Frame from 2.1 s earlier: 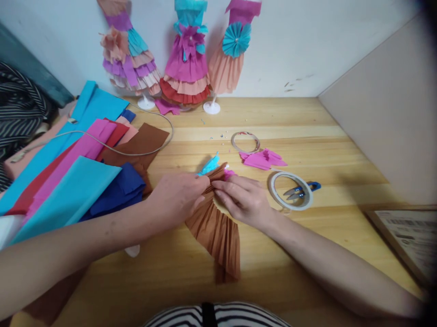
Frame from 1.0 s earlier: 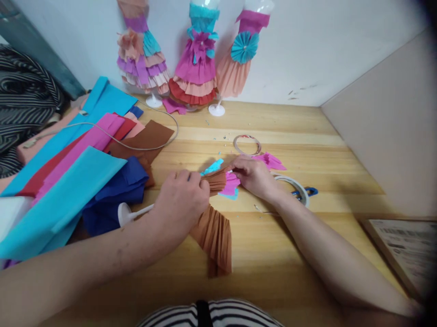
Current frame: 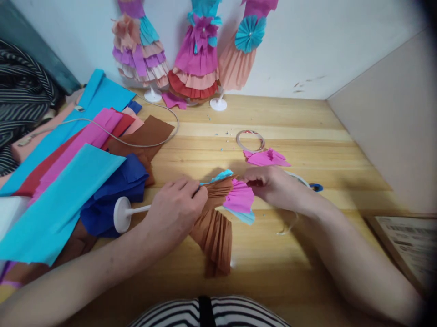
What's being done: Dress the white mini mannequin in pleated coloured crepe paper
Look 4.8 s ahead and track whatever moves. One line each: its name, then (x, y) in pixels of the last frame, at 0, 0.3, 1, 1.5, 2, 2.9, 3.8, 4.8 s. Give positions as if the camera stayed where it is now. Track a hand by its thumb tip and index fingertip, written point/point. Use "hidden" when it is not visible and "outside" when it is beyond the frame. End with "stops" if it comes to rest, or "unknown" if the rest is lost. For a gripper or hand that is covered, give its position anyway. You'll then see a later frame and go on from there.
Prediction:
white mini mannequin with pink and blue pleats: (210, 193) (209, 193) (206, 196) (207, 197) (206, 197) (205, 202) stops
brown pleated crepe paper: (210, 222) (208, 224) (204, 225) (209, 226) (209, 228) (206, 228) (208, 233) (206, 234)
left hand: (192, 197)/(199, 197) (194, 195)/(197, 200) (193, 187)/(198, 190) (205, 202)/(201, 186) (201, 196)/(201, 199) (189, 207)/(192, 206) (211, 204)/(207, 206) (202, 202)/(205, 208)
right hand: (246, 185)/(240, 194) (243, 195)/(243, 201) (239, 198)/(243, 203) (240, 197)/(244, 204) (241, 198)/(245, 206) (245, 189)/(232, 194) (243, 188)/(236, 196) (240, 191)/(229, 198)

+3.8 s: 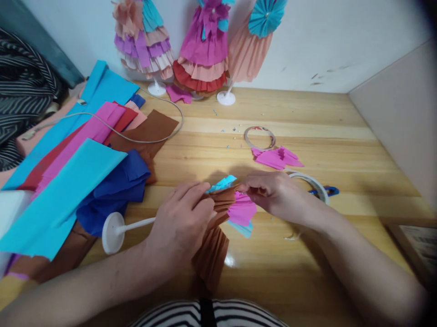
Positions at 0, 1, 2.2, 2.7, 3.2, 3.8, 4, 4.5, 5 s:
left hand: (215, 206)/(212, 208) (205, 203)/(209, 209) (200, 210)/(208, 201) (221, 224)/(210, 198) (201, 207)/(205, 206) (192, 217)/(193, 196) (188, 211)/(189, 190) (185, 208)/(188, 192) (190, 201)/(191, 194)
right hand: (251, 190)/(242, 198) (247, 192)/(235, 199) (247, 191)/(237, 198) (250, 191)/(241, 200) (249, 191)/(239, 199) (245, 191)/(237, 198) (245, 191)/(238, 198) (249, 197)/(244, 201) (250, 200)/(244, 200)

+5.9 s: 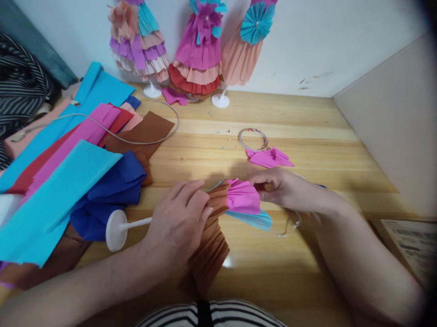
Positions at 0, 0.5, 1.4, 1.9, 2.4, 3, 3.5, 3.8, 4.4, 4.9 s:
left hand: (205, 202)/(209, 203) (211, 197)/(211, 205) (206, 195)/(207, 206) (209, 207)/(208, 210) (201, 211)/(208, 208) (204, 211)/(208, 210) (205, 212)/(207, 208) (205, 211)/(207, 206) (207, 209)/(210, 206) (204, 204)/(209, 205)
right hand: (244, 197)/(241, 199) (244, 200)/(236, 199) (241, 197)/(245, 199) (240, 197)/(243, 198) (241, 197)/(241, 197) (217, 208)/(213, 210) (222, 201)/(215, 207) (223, 199)/(218, 207) (222, 196)/(212, 193) (219, 195)/(215, 199)

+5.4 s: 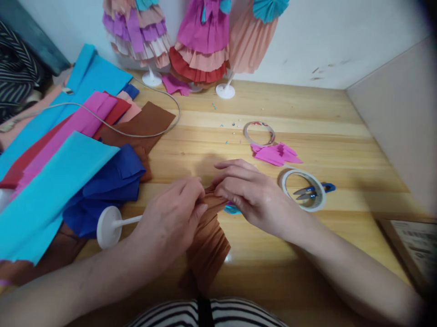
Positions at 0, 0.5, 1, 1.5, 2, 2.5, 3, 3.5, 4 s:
left hand: (198, 201)/(200, 206) (194, 197)/(194, 206) (191, 196)/(189, 203) (187, 204)/(188, 210) (192, 207)/(191, 211) (193, 198)/(191, 209) (189, 197)/(196, 199) (196, 198)/(203, 203) (200, 202)/(207, 202)
right hand: (225, 190)/(219, 201) (219, 199)/(214, 201) (219, 198)/(213, 201) (221, 194)/(214, 201) (222, 194)/(217, 204) (221, 192)/(218, 204) (226, 191)/(213, 192) (222, 191)/(213, 190) (222, 192)/(209, 194)

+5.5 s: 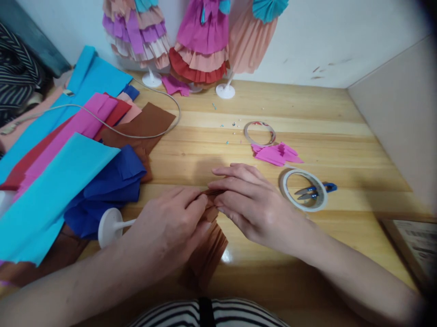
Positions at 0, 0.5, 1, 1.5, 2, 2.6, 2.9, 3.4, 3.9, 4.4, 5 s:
brown pleated crepe paper: (208, 239) (207, 238) (205, 234) (204, 233) (204, 233) (205, 234) (205, 233) stops
left hand: (206, 213)/(213, 205) (204, 213)/(213, 202) (193, 209)/(193, 223) (193, 205)/(189, 218) (195, 206)/(200, 207) (199, 208)/(210, 198) (202, 212)/(209, 203) (206, 214)/(208, 204) (203, 213)/(207, 200) (206, 211)/(208, 198) (201, 207)/(207, 198)
right hand: (224, 200)/(215, 208) (222, 199)/(214, 205) (219, 200)/(216, 206) (218, 196)/(219, 204) (220, 198)/(213, 195) (224, 197)/(216, 205) (228, 194)/(219, 198) (241, 189)/(233, 193) (236, 201)/(228, 201) (229, 202)/(222, 202) (223, 198)/(216, 203)

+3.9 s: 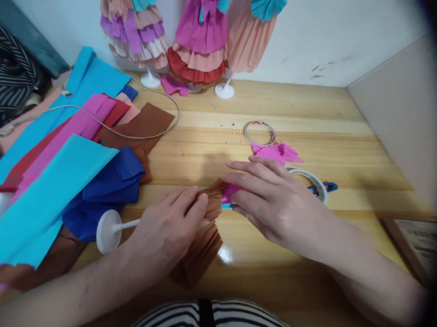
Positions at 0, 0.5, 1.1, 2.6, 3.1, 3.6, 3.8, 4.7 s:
brown pleated crepe paper: (204, 233) (204, 233) (203, 232) (206, 208) (205, 211) (203, 212) (203, 211) (203, 208)
left hand: (202, 214)/(206, 201) (205, 212)/(207, 199) (200, 207)/(206, 199) (195, 214)/(203, 209) (199, 211)/(203, 208) (202, 210)/(203, 204) (202, 211)/(202, 207) (194, 213)/(206, 189)
right hand: (235, 202)/(227, 201) (229, 203)/(221, 203) (222, 198)/(215, 204) unknown

